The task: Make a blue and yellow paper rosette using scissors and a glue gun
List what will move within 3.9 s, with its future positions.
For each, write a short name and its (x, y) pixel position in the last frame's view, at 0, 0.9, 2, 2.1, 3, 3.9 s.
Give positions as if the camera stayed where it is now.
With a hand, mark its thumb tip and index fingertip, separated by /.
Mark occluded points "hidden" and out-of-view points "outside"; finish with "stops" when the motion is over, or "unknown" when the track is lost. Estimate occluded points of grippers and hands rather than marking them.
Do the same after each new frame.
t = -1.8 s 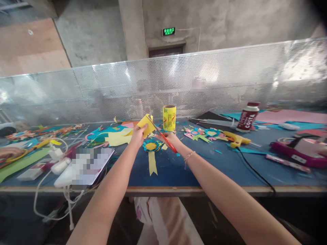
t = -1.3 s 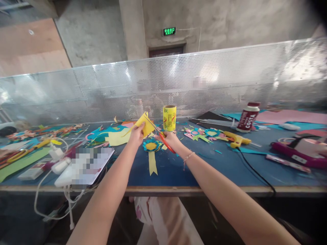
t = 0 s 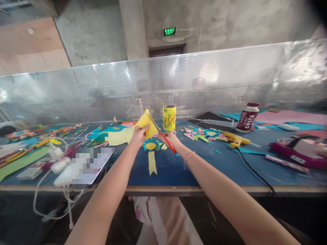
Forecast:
red and yellow scissors: (165, 140) (164, 139) (165, 137) (168, 139) (174, 137) (177, 141)
yellow paper sheet: (146, 125) (142, 125) (137, 123) (132, 121) (141, 120) hidden
left hand: (151, 125)/(150, 122) (147, 122)/(147, 122) (148, 122)/(147, 123) (143, 121)/(140, 124) (150, 127)/(148, 127) unknown
right hand: (154, 135)/(163, 141) (153, 135)/(161, 141) (154, 134)/(163, 140) (158, 139)/(165, 142) (163, 139)/(174, 141) (170, 136)/(176, 139)

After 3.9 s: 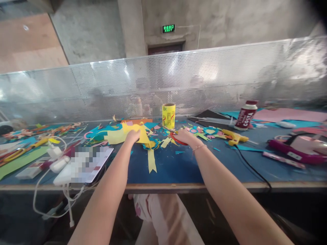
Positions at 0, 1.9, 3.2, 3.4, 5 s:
red and yellow scissors: (176, 139) (183, 146) stops
yellow glue gun: (235, 137) (237, 137) (165, 140) (171, 136) (185, 129)
right hand: (169, 134)/(175, 137) (230, 135)/(233, 137) (167, 146)/(172, 150) (167, 142)/(171, 145) (172, 135)/(175, 139)

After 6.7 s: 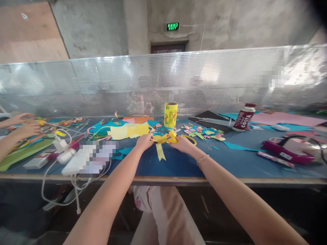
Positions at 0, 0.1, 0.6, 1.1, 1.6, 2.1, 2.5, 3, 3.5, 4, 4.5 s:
yellow glue gun: (167, 138) (166, 138) (166, 138) (167, 139) (167, 139) (167, 139) (169, 139) (170, 139) (170, 141) (171, 142) (172, 144)
right hand: (169, 144)/(173, 144) (169, 144)/(172, 144) (170, 144)/(172, 145) (171, 145)/(173, 146) (172, 145)/(174, 146) (172, 145)/(174, 146) (173, 146)/(175, 146) (174, 147)/(176, 147) (175, 148)/(176, 148) (177, 150)/(177, 149) (178, 152)/(179, 152)

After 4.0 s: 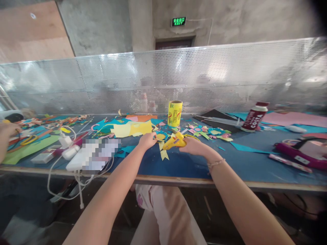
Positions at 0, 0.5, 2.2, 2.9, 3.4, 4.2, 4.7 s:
yellow glue gun: (175, 142) (176, 144) (250, 146) stops
thin yellow paper strip: hidden hidden (152, 127) (158, 135) (162, 142) (162, 147) (162, 147)
left hand: (157, 140)/(156, 139) (157, 140)/(156, 139) (150, 130)/(149, 134) (156, 143)/(157, 146) (156, 161)/(159, 160) (165, 168)/(165, 160) (164, 165)/(163, 160)
right hand: (180, 150)/(180, 149) (182, 152)/(182, 151) (210, 135)/(210, 137) (157, 130)/(160, 130) (159, 137)/(161, 135) (159, 142)/(161, 139) (160, 143)/(161, 141)

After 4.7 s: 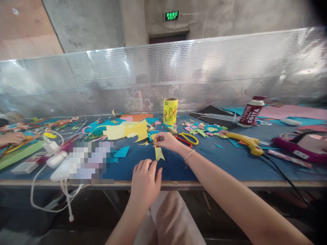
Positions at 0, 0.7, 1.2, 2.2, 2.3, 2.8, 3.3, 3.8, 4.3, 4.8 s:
left hand: (158, 168)/(158, 163) (162, 169)/(162, 160) (162, 169)/(160, 160) (162, 170)/(160, 165) (162, 170)/(160, 165) (162, 169)/(160, 165) (162, 170)/(161, 165) (165, 170)/(161, 166) stops

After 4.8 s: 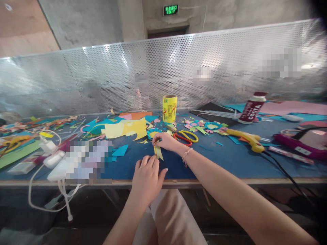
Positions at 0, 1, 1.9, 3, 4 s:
left hand: (164, 168)/(160, 164) (164, 168)/(160, 164) (164, 168)/(160, 164) (156, 158)/(156, 153) (165, 173)/(161, 161)
right hand: (155, 144)/(153, 144) (155, 143)/(151, 145) (163, 141)/(154, 140) unknown

